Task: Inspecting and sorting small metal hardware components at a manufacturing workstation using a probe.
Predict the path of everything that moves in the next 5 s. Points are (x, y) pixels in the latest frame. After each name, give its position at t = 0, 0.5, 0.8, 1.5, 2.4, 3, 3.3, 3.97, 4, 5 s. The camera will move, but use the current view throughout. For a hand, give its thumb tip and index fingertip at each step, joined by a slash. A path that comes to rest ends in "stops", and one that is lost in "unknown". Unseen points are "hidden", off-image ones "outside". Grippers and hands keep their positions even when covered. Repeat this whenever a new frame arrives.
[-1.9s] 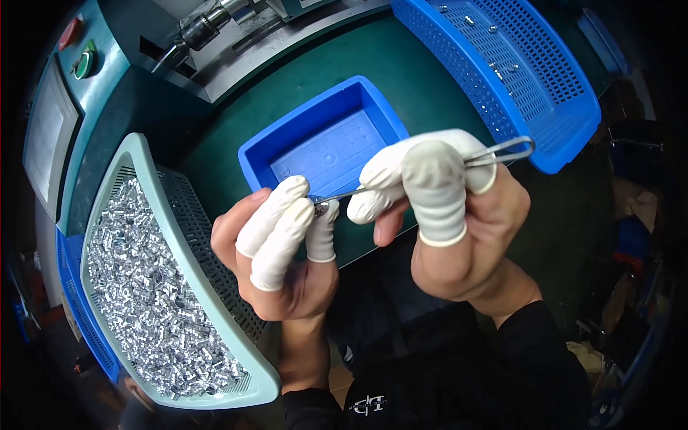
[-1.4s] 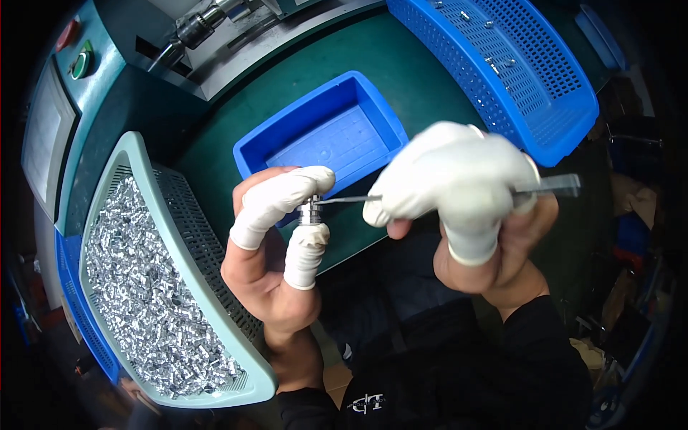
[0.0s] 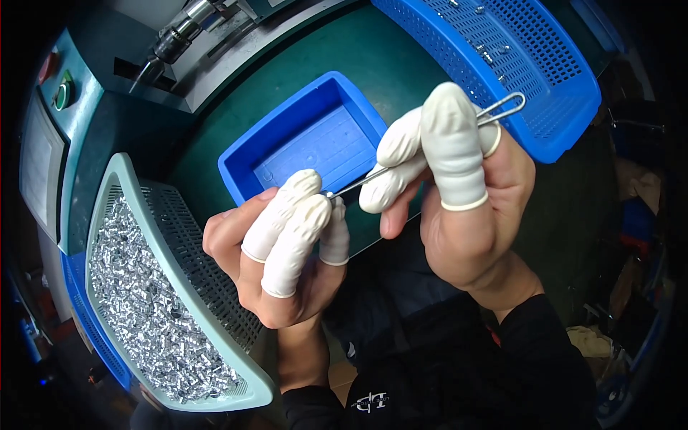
thin metal probe with loop handle: (428, 146) (458, 160) (494, 158) (455, 194) (480, 318) (449, 343) (467, 315) (518, 213) (525, 217) (457, 178)
small silver metal fitting: (330, 200) (373, 244) (354, 262) (318, 287) (326, 282) (339, 263) (336, 258) (314, 247) (321, 253) (308, 276)
left hand: (332, 202)/(318, 199) (374, 243)/(361, 218) (333, 258)/(345, 263) (361, 310)/(296, 266) (376, 295)/(298, 271) (377, 276)/(326, 254) (368, 266)/(327, 238) (330, 265)/(305, 236) (329, 268)/(304, 239) (312, 294)/(289, 257)
right hand: (469, 98)/(392, 153) (522, 59)/(442, 121) (581, 83)/(516, 113) (578, 175)/(464, 172) (505, 426)/(470, 377) (431, 402)/(405, 323) (462, 404)/(427, 291) (547, 233)/(476, 205) (556, 249)/(485, 209) (483, 159)/(445, 175)

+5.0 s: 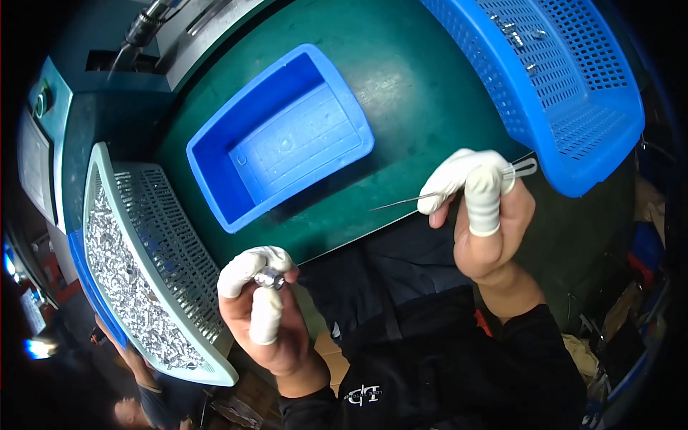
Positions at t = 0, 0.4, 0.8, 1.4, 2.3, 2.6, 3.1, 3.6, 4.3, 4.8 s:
thin metal probe with loop handle: (454, 190) (449, 173) (442, 163) (446, 166) (452, 170) (454, 154) (453, 188) (376, 418) (366, 404) (373, 377)
small silver metal fitting: (269, 278) (304, 266) (325, 266) (549, 151) hidden hidden hidden hidden hidden hidden
small silver metal fitting: hidden hidden hidden hidden hidden hidden (226, 399) (310, 357) (294, 351) (288, 331)
left hand: (271, 298)/(250, 257) (280, 285)/(295, 231) (308, 285)/(314, 223) (544, 160)/(557, 124) (157, 344)/(129, 336) (144, 300)/(135, 295) (228, 394)/(210, 394) (302, 369)/(307, 330) (282, 362)/(295, 310) (274, 342)/(297, 292)
right hand: (490, 174)/(441, 181) (490, 140)/(446, 165) (474, 130)/(436, 157) (413, 176)/(408, 150) (471, 155)/(440, 168) (476, 132)/(448, 149) (492, 165)/(449, 174) outside/(386, 411) outside/(375, 393) (398, 417)/(386, 373)

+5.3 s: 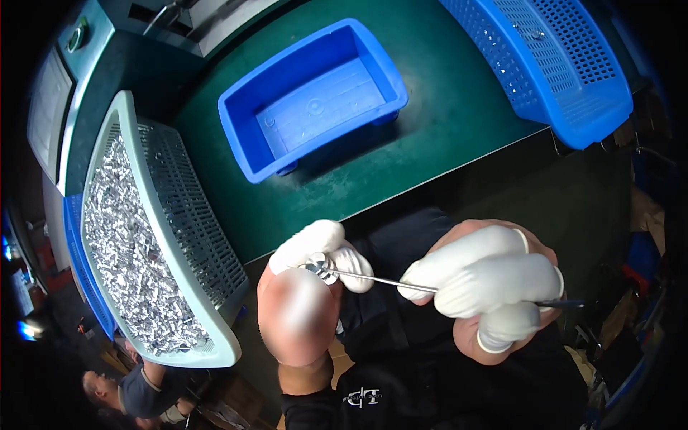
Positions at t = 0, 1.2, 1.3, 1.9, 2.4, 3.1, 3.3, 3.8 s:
thin metal probe with loop handle: (451, 291) (371, 68) (372, 68) (387, 69) (392, 57) (434, 75) (440, 100) (456, 143)
small silver metal fitting: (321, 269) (309, 95) (310, 94) (314, 90) (313, 97) (303, 107) (286, 116) (295, 118)
left hand: (307, 284)/(323, 220) (311, 113)/(266, 79) (311, 113)/(266, 81) (310, 113)/(280, 95) (322, 116)/(303, 88) (312, 118)/(292, 96) (306, 122)/(272, 96) (313, 131)/(268, 103)
right hand: (503, 365)/(459, 288) (334, 65)/(329, 74) (337, 62)/(332, 74) (350, 56)/(342, 69) (374, 36)/(355, 58) (492, 80)/(429, 70) (490, 131)/(427, 95) (423, 190)/(404, 121)

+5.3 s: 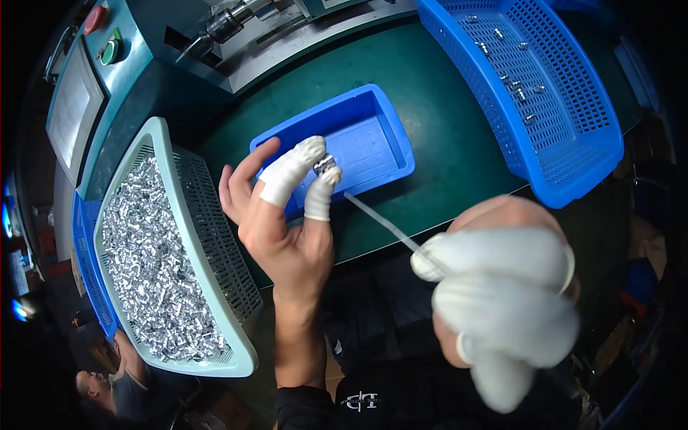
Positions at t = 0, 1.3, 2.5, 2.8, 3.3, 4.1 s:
thin metal probe with loop handle: (457, 279) (452, 240) (437, 238) (466, 176) (439, 142) (467, 229)
small silver metal fitting: (325, 166) (330, 166) (344, 162) (342, 172) (349, 195) (326, 166)
left hand: (343, 166)/(329, 145) (347, 180)/(314, 139) (353, 174)/(329, 141) (352, 174)/(337, 153) (377, 194)/(343, 165) (341, 168)/(318, 143)
right hand: (449, 323)/(461, 288) (460, 325)/(454, 232) (426, 275)/(415, 221) (464, 183)/(424, 171) (504, 93)/(441, 128) (470, 283)/(458, 209)

